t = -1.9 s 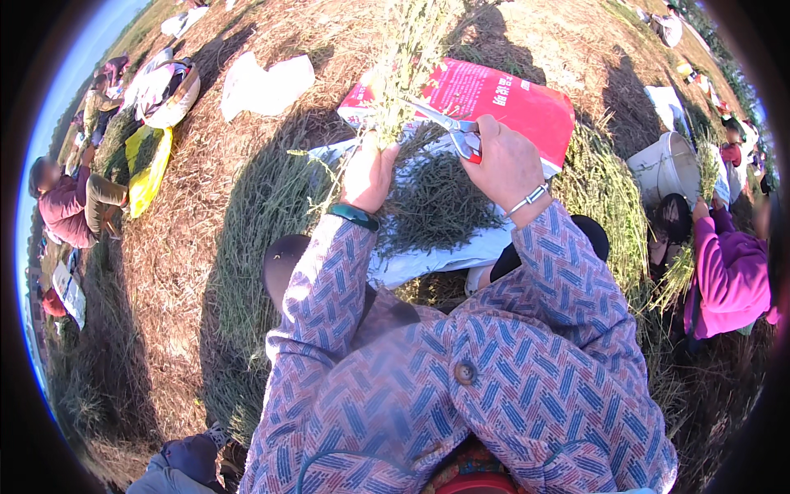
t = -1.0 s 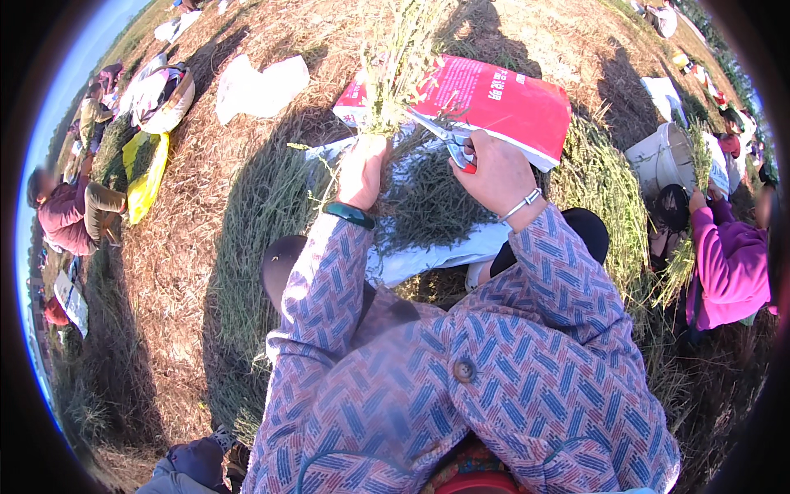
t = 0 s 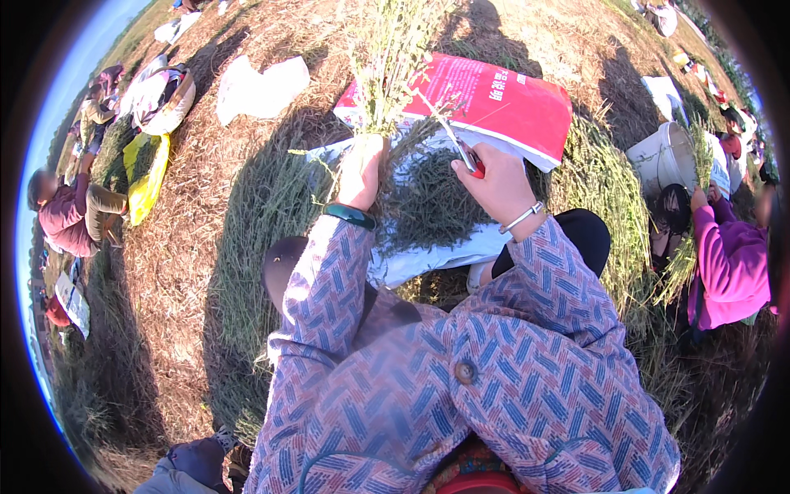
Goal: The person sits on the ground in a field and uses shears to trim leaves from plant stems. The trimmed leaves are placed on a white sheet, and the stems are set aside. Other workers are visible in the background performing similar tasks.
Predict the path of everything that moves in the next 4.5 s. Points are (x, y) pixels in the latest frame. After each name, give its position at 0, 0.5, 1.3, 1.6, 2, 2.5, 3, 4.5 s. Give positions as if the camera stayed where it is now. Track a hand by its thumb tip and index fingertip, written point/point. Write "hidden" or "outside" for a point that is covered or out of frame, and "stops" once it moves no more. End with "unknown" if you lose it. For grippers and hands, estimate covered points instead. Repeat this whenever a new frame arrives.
red-handled shears: (458, 144) (470, 114) (442, 140) (453, 129) (474, 83) (476, 62) (510, 71) (437, 165)
bunch of leafy plant stems: (385, 84) (398, 85) (413, 104) (408, 109) (421, 109) (428, 107) (420, 105) (421, 100)
left hand: (375, 144)/(383, 145) (383, 145)/(388, 140) (389, 147)/(390, 149) (392, 150)/(392, 151) (392, 162)/(393, 148) (395, 160)/(393, 151) (388, 149)/(392, 148) (421, 183)/(419, 160)
right hand: (456, 166)/(472, 158) (462, 135)/(482, 132) (460, 164)/(474, 155) (459, 152)/(477, 149) (471, 107)/(497, 102) (489, 80)/(510, 64) (485, 100)/(509, 103) (405, 152)/(405, 127)

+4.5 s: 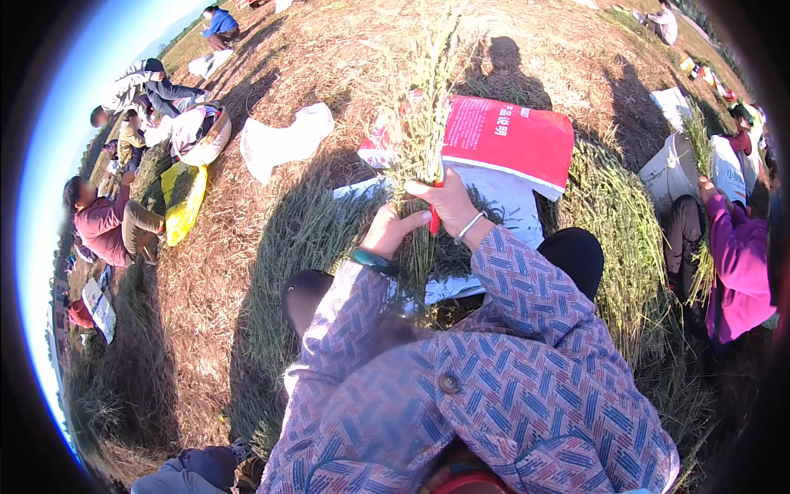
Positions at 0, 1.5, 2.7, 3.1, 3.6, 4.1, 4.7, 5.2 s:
red-handled shears: (436, 198) (409, 241) (516, 227) (451, 239) (450, 218) (471, 233) (448, 215) (470, 216)
bunch of leafy plant stems: (420, 142) (340, 254) (335, 253) (340, 250) (342, 246) (342, 242) (350, 248) (342, 250)
left hand: (422, 214)/(422, 195) (334, 276)/(341, 274) (343, 280)/(345, 276) (341, 283)/(343, 276) (340, 284)/(346, 279) (338, 285)/(352, 279) (347, 287)/(357, 281) (344, 290)/(344, 279)
right hand: (407, 187)/(408, 166) (390, 234)/(391, 222) (504, 244)/(512, 230) (447, 260)/(456, 248) (446, 235)/(449, 239) (468, 250)/(465, 248) (440, 229)/(452, 240) (458, 230)/(468, 240)

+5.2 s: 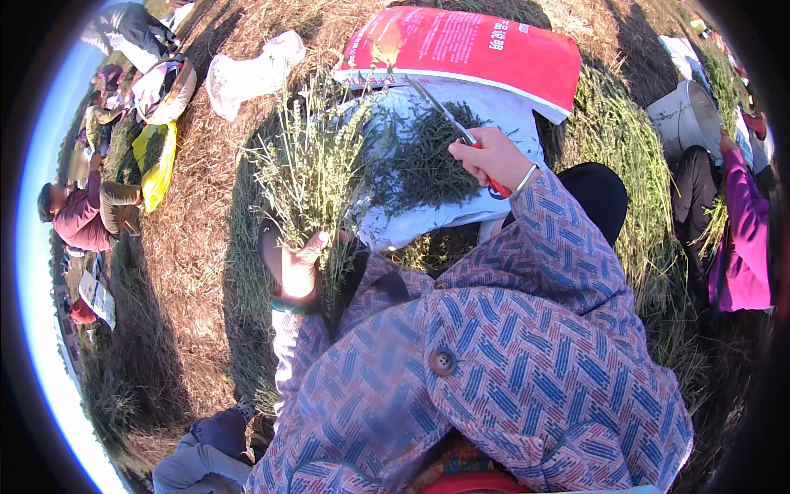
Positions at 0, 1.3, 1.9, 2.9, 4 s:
red-handled shears: (465, 136) (426, 144) (419, 136) (417, 175) (438, 103)
bunch of leafy plant stems: (314, 185) (309, 182) (305, 183) (298, 182) (303, 173)
left hand: (320, 232)/(319, 219) (311, 244)/(317, 234) (305, 246)/(321, 256) stops
right hand: (451, 153)/(464, 164) (418, 165)/(429, 165) (411, 156)/(422, 163) (412, 193)/(430, 196) (429, 120)/(451, 129)

